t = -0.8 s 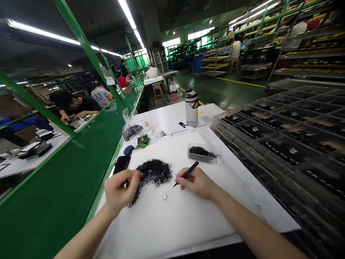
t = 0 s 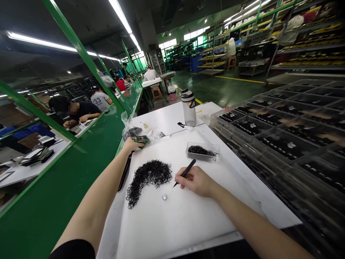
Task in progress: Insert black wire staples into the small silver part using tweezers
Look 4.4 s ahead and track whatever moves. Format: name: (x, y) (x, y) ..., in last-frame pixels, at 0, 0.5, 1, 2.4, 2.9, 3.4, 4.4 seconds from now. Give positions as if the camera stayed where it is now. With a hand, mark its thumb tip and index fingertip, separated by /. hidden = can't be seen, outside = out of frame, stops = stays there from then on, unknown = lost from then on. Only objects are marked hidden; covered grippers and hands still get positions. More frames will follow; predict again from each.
black tweezers: (185, 172) (190, 176) (173, 191) stops
shiny green foil pouch: (140, 144) (135, 145) (180, 219) (171, 234) (163, 236) (162, 223) (163, 198)
left hand: (142, 136)/(139, 136) (132, 150)/(132, 147) (167, 211)/(171, 206) (177, 229)/(179, 227) (179, 223)/(181, 223) (167, 197)/(168, 199) (163, 197)/(165, 188)
right hand: (171, 181)/(170, 175) (175, 184)/(173, 177) (183, 189)/(181, 185) (173, 225)/(188, 227) unknown

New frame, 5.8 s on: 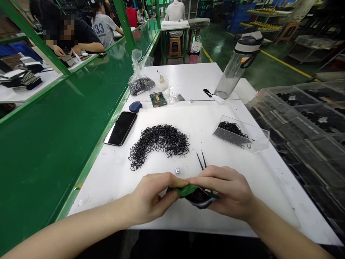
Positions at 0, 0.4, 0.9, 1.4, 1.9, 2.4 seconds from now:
shiny green foil pouch: (195, 195) (195, 197) (196, 201) stops
left hand: (180, 190)/(188, 189) (182, 191)/(190, 191) (184, 200)/(185, 211) (185, 206)/(189, 210) (188, 210)/(184, 212) (187, 208)/(184, 215)
right hand: (191, 195)/(185, 187) (194, 197)/(191, 191) (192, 196)/(196, 200) (192, 201)/(198, 206) (192, 203)/(196, 207) (194, 204)/(200, 210)

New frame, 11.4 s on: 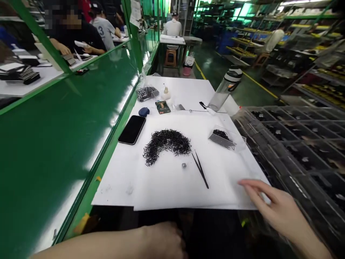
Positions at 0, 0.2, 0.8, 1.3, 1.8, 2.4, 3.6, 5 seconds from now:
black tweezers: (201, 170) (201, 170) (221, 158) (210, 134) (210, 142) (210, 143) (204, 147) (201, 151)
left hand: outside outside (186, 166)/(188, 161) (183, 163)/(187, 165) (183, 161)/(182, 165) (183, 160)/(182, 165) (186, 161)/(181, 168) (187, 161)/(178, 169)
right hand: (235, 180)/(228, 178) (207, 163)/(206, 160) (202, 148)/(208, 150) (203, 137)/(203, 142) (195, 152)/(193, 149) (194, 151)/(193, 149) (190, 159)/(189, 159) (192, 162)/(188, 159)

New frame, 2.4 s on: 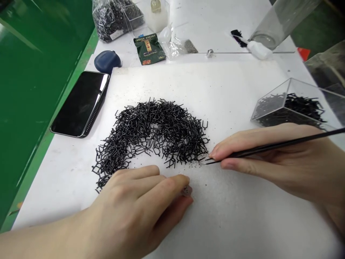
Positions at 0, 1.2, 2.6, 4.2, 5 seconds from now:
black tweezers: (275, 145) (255, 164) (245, 177) (288, 211) (267, 207)
left hand: (182, 186)/(179, 197) (190, 188)/(178, 195) (191, 188)/(168, 209) (192, 191)/(176, 192) (178, 188)/(184, 188)
right hand: (212, 160)/(213, 158) (202, 187)/(198, 191) (205, 194)/(196, 196) (258, 169)/(250, 172) (208, 136)/(203, 145)

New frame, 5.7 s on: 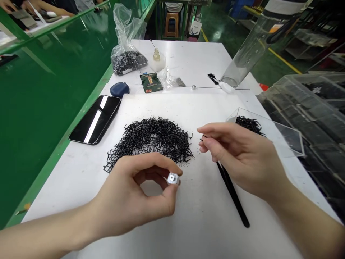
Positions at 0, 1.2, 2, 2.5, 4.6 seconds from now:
small silver metal part: (173, 178) (180, 173) (180, 164) (181, 168) (182, 175)
black wire staple: (204, 137) (197, 161) (195, 164) (193, 170) (196, 179)
left hand: (170, 185)/(183, 178) (193, 183)/(185, 170) (190, 171)/(182, 159) (192, 177)/(182, 161) (198, 187)/(183, 172)
right hand: (204, 140)/(198, 136) (196, 162)/(196, 164) (198, 165)/(199, 158) (197, 173)/(212, 160) (198, 179)/(203, 179)

